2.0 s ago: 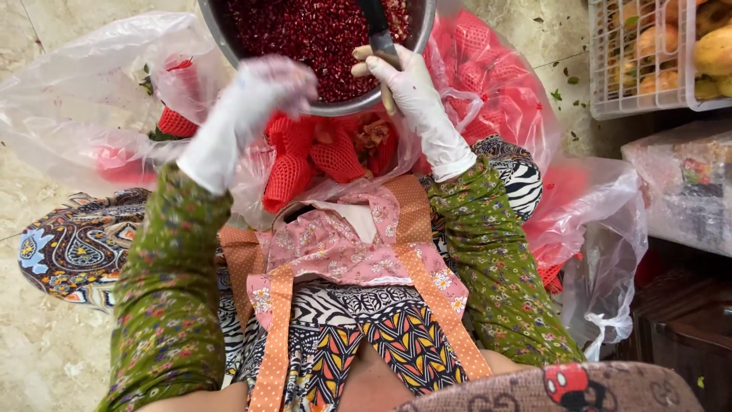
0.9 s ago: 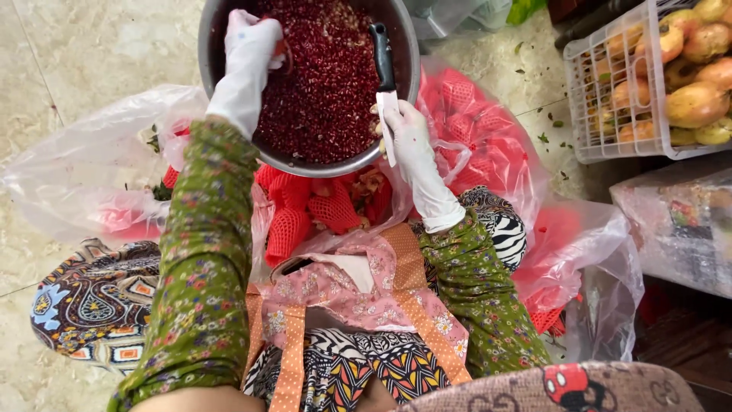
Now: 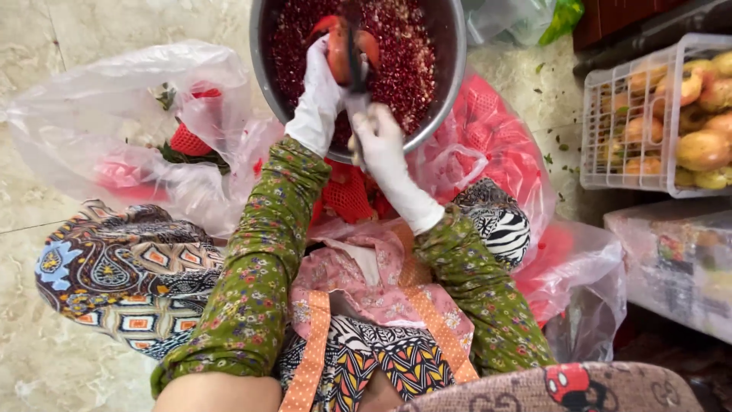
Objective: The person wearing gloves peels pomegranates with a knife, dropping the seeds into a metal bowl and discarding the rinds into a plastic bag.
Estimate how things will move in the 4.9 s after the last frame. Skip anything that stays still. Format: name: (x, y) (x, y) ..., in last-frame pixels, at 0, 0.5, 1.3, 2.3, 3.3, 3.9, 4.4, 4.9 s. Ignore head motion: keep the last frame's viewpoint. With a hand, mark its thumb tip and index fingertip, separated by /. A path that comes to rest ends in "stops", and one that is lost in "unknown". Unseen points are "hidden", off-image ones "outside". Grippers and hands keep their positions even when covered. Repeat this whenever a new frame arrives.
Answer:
black-handled knife: (358, 92) (385, 75) (397, 85) (372, 90) (395, 83) (417, 56) (370, 86) (365, 98)
split pomegranate: (345, 49) (346, 39) (360, 64) (352, 47) (360, 49) (341, 44) (339, 46) (345, 43)
left hand: (333, 40)/(340, 34) (326, 35)/(340, 37) (344, 60)/(358, 61) (338, 46)/(347, 40) (343, 33)/(350, 28) (327, 45)/(338, 43) (329, 40)/(347, 40) (339, 30)/(353, 27)
right hand: (357, 115)/(357, 114) (380, 105)/(378, 104) (396, 121)/(390, 117) (376, 104)/(367, 119) (402, 92)/(386, 96) (411, 95)/(400, 88) (373, 110)/(364, 116) (366, 116)/(357, 121)

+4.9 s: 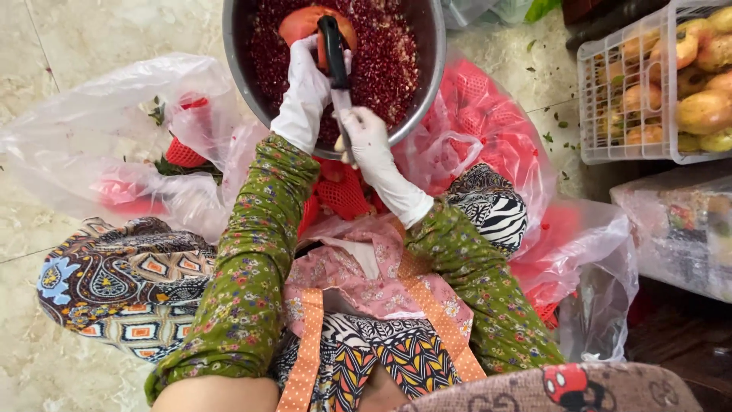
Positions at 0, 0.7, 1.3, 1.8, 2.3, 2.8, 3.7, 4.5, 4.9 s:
black-handled knife: (340, 89) (372, 63) (383, 63) (371, 60) (373, 68) (360, 86) (358, 93) (373, 72) (369, 76)
split pomegranate: (317, 34) (318, 32) (325, 22) (326, 28) (329, 39) (336, 45) (342, 49) (347, 34) (352, 32)
left hand: (311, 22)/(325, 17) (309, 37)/(322, 32) (322, 42)/(326, 31) (303, 27)/(317, 29) (325, 31)/(325, 25) (321, 38)/(333, 37) (333, 36)/(346, 34) (336, 42)/(348, 42) (338, 37)/(352, 34)
right hand: (342, 108)/(335, 114) (372, 99)/(364, 99) (373, 93)/(361, 90) (374, 92)/(364, 90) (383, 93)/(366, 94) (367, 108)/(354, 112) (358, 115)/(345, 121) (368, 105)/(360, 110) (374, 103)/(364, 106)

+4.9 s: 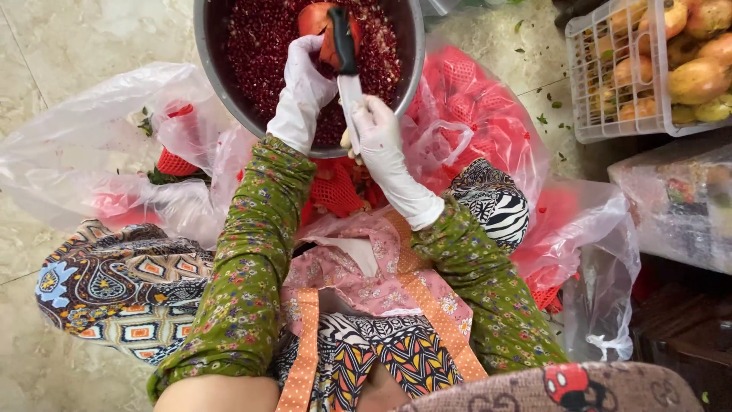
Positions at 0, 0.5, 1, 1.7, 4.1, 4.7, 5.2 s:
black-handled knife: (348, 76) (348, 77) (347, 76) (344, 66) (327, 66) (322, 66) (334, 90)
split pomegranate: (329, 31) (331, 26) (332, 26) (308, 35) (303, 52) (293, 40) (296, 43)
left hand: (316, 38)/(330, 33) (319, 34)/(326, 29) (305, 20)/(318, 28) (285, 16)/(297, 10) (280, 15)/(303, 17) (284, 30)/(299, 25) (297, 40)/(310, 35)
right hand: (355, 103)/(346, 106) (351, 102)/(338, 104) (351, 96)/(338, 100) (356, 90)/(341, 91) (341, 97)/(337, 96) (337, 113)/(335, 107) (340, 106)/(333, 111)

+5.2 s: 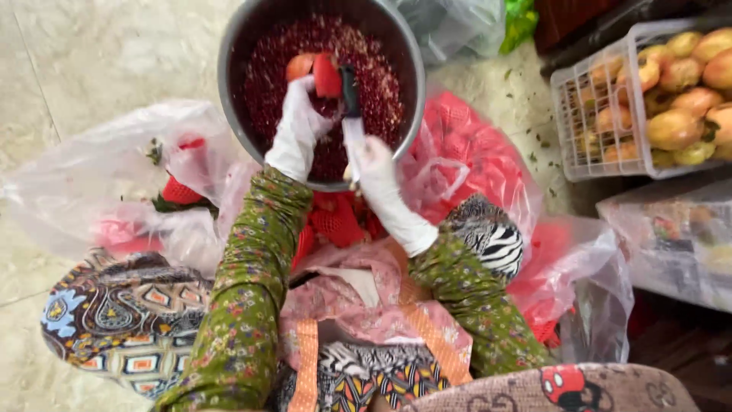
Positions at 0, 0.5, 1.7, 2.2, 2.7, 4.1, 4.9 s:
black-handled knife: (352, 118) (341, 105) (379, 91) (405, 150) (420, 183) (457, 135) (403, 97)
split pomegranate: (315, 73) (309, 62) (341, 74) hidden hidden hidden hidden
metal bowl of seeds: (321, 88) (321, 88) (321, 88) (336, 143) (302, 164) (302, 164) (333, 103)
right hand: (358, 133)/(350, 137) (354, 126)/(346, 131) (381, 115)/(369, 107) (407, 139)/(407, 135) (410, 200)/(418, 190) (428, 140)/(423, 131) (396, 106)/(384, 101)

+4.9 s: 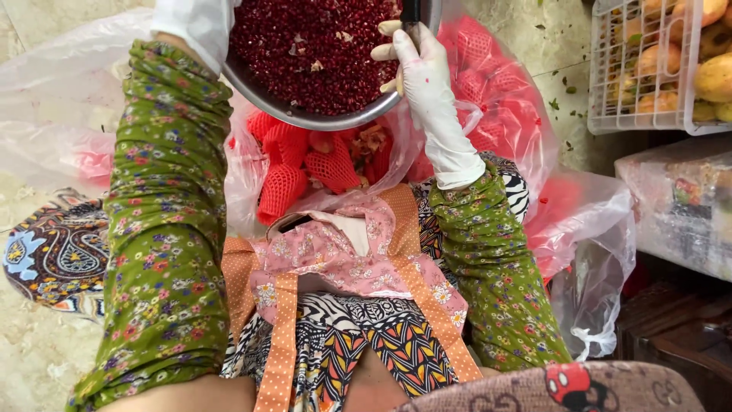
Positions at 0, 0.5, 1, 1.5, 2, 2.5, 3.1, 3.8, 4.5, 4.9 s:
black-handled knife: (411, 21) (384, 21) (395, 6) (385, 3) (366, 7) (367, 9) (405, 26) (424, 32) (387, 34) (380, 31)
split pomegranate: hidden (321, 12) (322, 19) (322, 28) (304, 33) (311, 42) (300, 68) (330, 153) stops
metal bowl of seeds: (325, 25) (317, 11) (317, 11) (317, 11) (317, 11) (317, 11) (333, 30) (315, 30) (316, 12) (316, 12)
left hand: outside outside outside (317, 9)/outside (300, 2)/outside (310, 12)/(310, 8) (294, 49)/(299, 51) (329, 129)/(331, 122) (322, 45)/(325, 46) (333, 47)/(337, 51)
right hand: (401, 32)/(387, 25) (353, 31)/(358, 18) (359, 24)/(368, 7) (356, 34)/(364, 27) (346, 22)/(346, 4) (331, 34)/(337, 8) (386, 32)/(390, 13) (407, 45)/(395, 33) (357, 59)/(361, 44) (347, 49)/(350, 41)

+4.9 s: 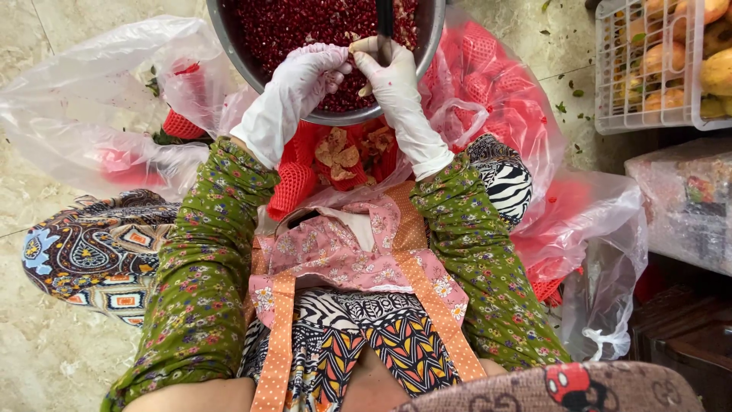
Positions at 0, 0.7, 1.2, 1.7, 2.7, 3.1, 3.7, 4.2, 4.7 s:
black-handled knife: (385, 34) (378, 34) (432, 40) (426, 43) (396, 30) (404, 31) (397, 25) (386, 29) (382, 25)
left hand: (339, 51)/(343, 55) (345, 57)/(347, 58) (338, 21)/(343, 15) (322, 19)/(322, 19) (308, 34)/(302, 32) (301, 20)/(301, 11) (353, 55)/(354, 43) (348, 52)/(350, 52) (343, 46)/(345, 50)
right hand: (353, 54)/(356, 45) (360, 65)/(361, 51) (401, 63)/(403, 44) (397, 63)/(397, 49) (372, 50)/(372, 39) (381, 49)/(378, 38) (363, 47)/(365, 40) (354, 56)/(359, 47) (353, 53)/(356, 41)

